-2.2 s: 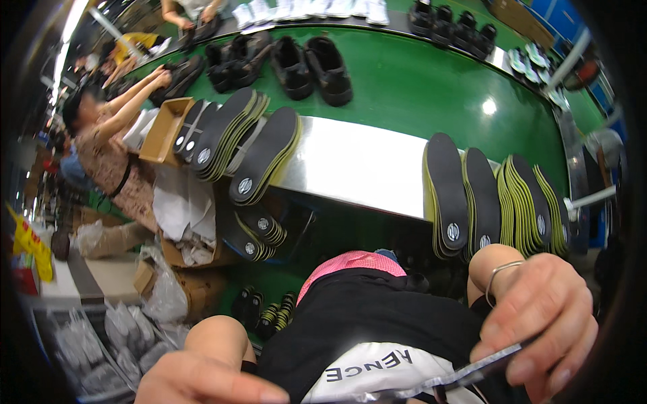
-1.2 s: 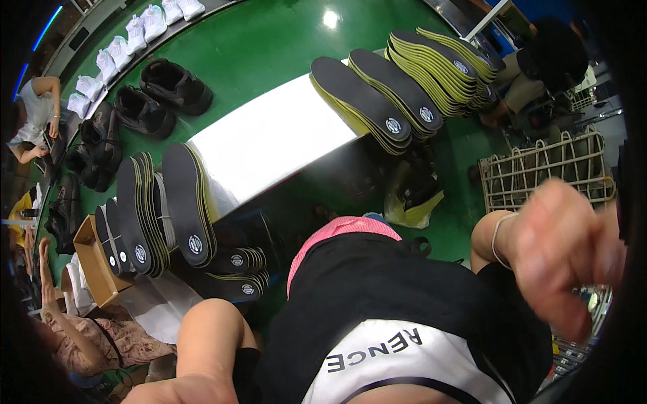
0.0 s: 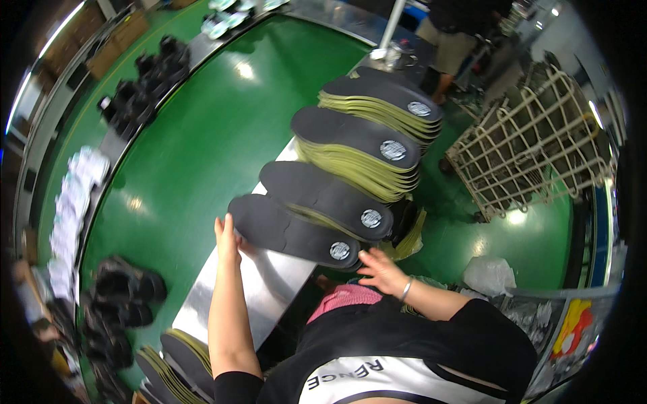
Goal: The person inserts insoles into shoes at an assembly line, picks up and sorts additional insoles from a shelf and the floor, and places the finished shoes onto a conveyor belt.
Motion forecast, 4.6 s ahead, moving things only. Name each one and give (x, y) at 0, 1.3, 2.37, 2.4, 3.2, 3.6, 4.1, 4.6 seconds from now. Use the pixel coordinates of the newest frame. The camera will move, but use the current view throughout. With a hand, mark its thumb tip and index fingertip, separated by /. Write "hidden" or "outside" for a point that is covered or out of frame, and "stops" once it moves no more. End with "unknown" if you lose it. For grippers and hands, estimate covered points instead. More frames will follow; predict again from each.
left hand: (228, 213)/(219, 218) (260, 171)/(241, 162) (274, 256)/(254, 257) (277, 255)/(258, 256) (273, 260)/(262, 253) (275, 262)/(262, 254) (277, 265)/(264, 258) (275, 267)/(270, 262)
right hand: (363, 253)/(371, 252) (387, 216)/(381, 214) (383, 164)/(390, 120) (379, 165)/(384, 121) (385, 118)/(388, 80) (394, 132)/(386, 96) (383, 123)/(377, 93) (308, 254)/(293, 236)

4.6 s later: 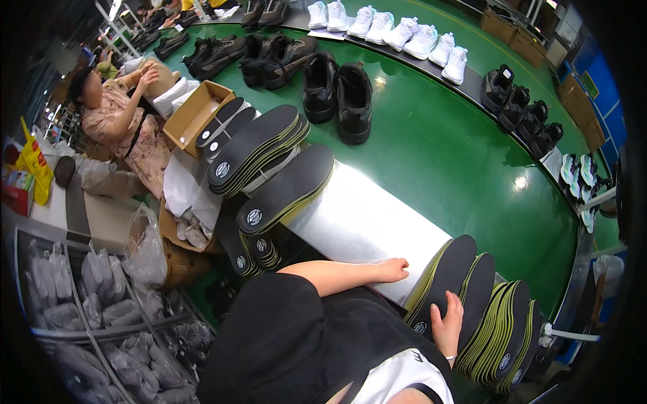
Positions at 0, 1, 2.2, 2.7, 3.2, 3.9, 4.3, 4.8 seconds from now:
brown and black shoe: hidden (604, 285) (604, 285) (559, 241) (554, 229) (479, 120) (440, 190) (445, 196)
left hand: (408, 273)/(406, 265) (384, 226)/(385, 223) (389, 236)/(395, 219) (389, 241)/(394, 225) (395, 237)/(400, 222) (440, 223)/(412, 170) (396, 227)/(389, 195) (416, 195)/(415, 174)
right hand: (435, 309)/(449, 295) (417, 287)/(435, 280) (545, 256)/(552, 260) (567, 254)/(575, 261) unknown

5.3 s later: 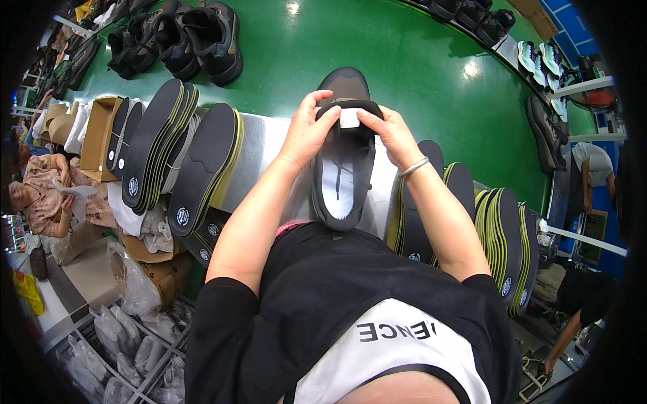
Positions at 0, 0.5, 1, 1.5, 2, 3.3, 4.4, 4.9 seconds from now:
brown and black shoe: (344, 146) (343, 146) (343, 132) (352, 144) (336, 145) (342, 124) (343, 145) (339, 134)
black and yellow-green insole: hidden hidden hidden hidden (406, 186) (402, 166) (437, 201) (436, 208)
left hand: (337, 109)/(331, 94) (340, 122)/(323, 95) (335, 183)/(345, 171) (337, 146)/(322, 104) (312, 140)/(309, 120) (346, 146)/(347, 130) (330, 166)/(321, 133) (380, 161)/(384, 153)
right hand: (361, 111)/(353, 111) (366, 123)/(375, 113) (356, 170)/(356, 166) (433, 165)/(441, 156) (394, 237)/(410, 209) (398, 236)/(425, 208) (451, 217)/(451, 209) (453, 226)/(454, 219)

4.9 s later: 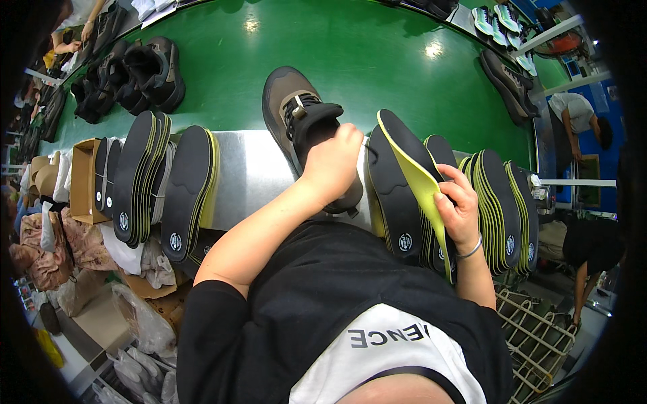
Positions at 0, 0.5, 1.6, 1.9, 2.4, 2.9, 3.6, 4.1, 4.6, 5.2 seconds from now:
brown and black shoe: (306, 131) (312, 138) (309, 147) (309, 148) (309, 148) (309, 149) (311, 150) (309, 150) (311, 151) (310, 144)
black and yellow-green insole: (417, 182) (380, 184) (340, 158) (330, 147) (351, 182) (330, 144) (328, 145) (329, 149) (337, 168) (348, 184)
left hand: (352, 149)/(354, 141) (322, 121)/(311, 100) (305, 117)/(296, 118) (305, 117)/(296, 117) (306, 122)/(295, 116) (305, 122)/(297, 117) (305, 122)/(296, 117) (304, 124)/(295, 118) (305, 124)/(296, 117) (311, 131)/(298, 122)
right hand: (438, 196)/(437, 189) (395, 207)/(404, 203) (352, 185)/(362, 184) (339, 174)/(341, 171) (338, 166)/(343, 165) (336, 173)/(339, 170) (334, 181)/(337, 171) (344, 178)/(344, 176) (375, 206)/(370, 197) (297, 159)/(290, 151)

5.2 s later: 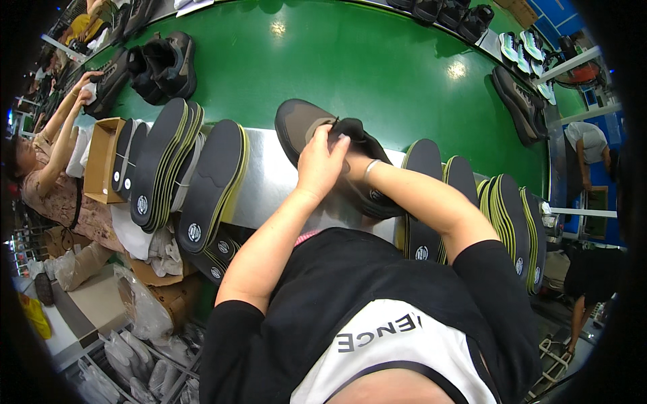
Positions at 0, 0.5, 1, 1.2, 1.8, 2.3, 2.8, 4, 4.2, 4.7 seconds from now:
brown and black shoe: (342, 151) (343, 154) (354, 160) (355, 151) (298, 149) (339, 98) hidden (277, 143) stops
brown and black shoe: (519, 105) (519, 105) (519, 105) (519, 105) (519, 105) (519, 99) (512, 104) (397, 162) (392, 155) (382, 150)
black and yellow-green insole: (372, 194) (368, 195) (341, 171) (352, 198) (275, 193) hidden hidden (261, 193) stops
left hand: (346, 139)/(334, 129) (341, 144)/(331, 129) (328, 140)/(327, 129) (307, 129)/(311, 117) (257, 158)/(250, 127) (317, 131)/(321, 115) (309, 135)/(319, 114) (349, 160)/(350, 137) (378, 188)/(387, 176) (396, 179)/(407, 160)
right hand: (326, 165)/(320, 157) (326, 167)/(320, 157) (364, 222)/(364, 208) (353, 184)/(345, 169) (493, 124)/(496, 123) (513, 118)/(530, 116) (494, 116)/(494, 115) (423, 181)/(425, 176) (448, 225)/(463, 223) (445, 225)/(466, 221)

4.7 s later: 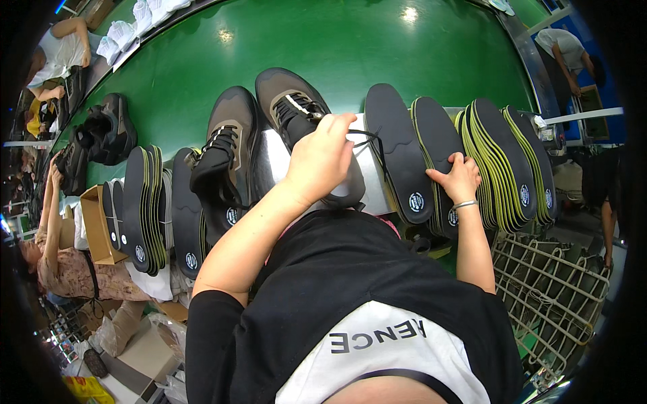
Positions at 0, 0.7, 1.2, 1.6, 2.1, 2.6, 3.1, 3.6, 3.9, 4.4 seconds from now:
brown and black shoe: (303, 126) (308, 138) (309, 138) (306, 137) (315, 135) stops
black and yellow-green insole: (441, 151) (427, 179) (416, 198) (408, 188) (374, 190) (366, 171) (357, 163) (340, 150) (340, 146) (344, 152)
left hand: (348, 146)/(352, 123) (316, 138)/(299, 100) (302, 97)/(295, 99) (298, 96)/(298, 99) (317, 108)/(312, 106) (316, 120)/(318, 107) stops
right hand: (432, 173)/(453, 161) (447, 180)/(432, 191) (418, 204)/(409, 197) (408, 199)/(400, 181) (358, 170)/(367, 170) (379, 220)/(391, 170) (382, 192)/(394, 189) (354, 168)/(356, 164) (362, 175)/(363, 166) (364, 185)/(369, 180)

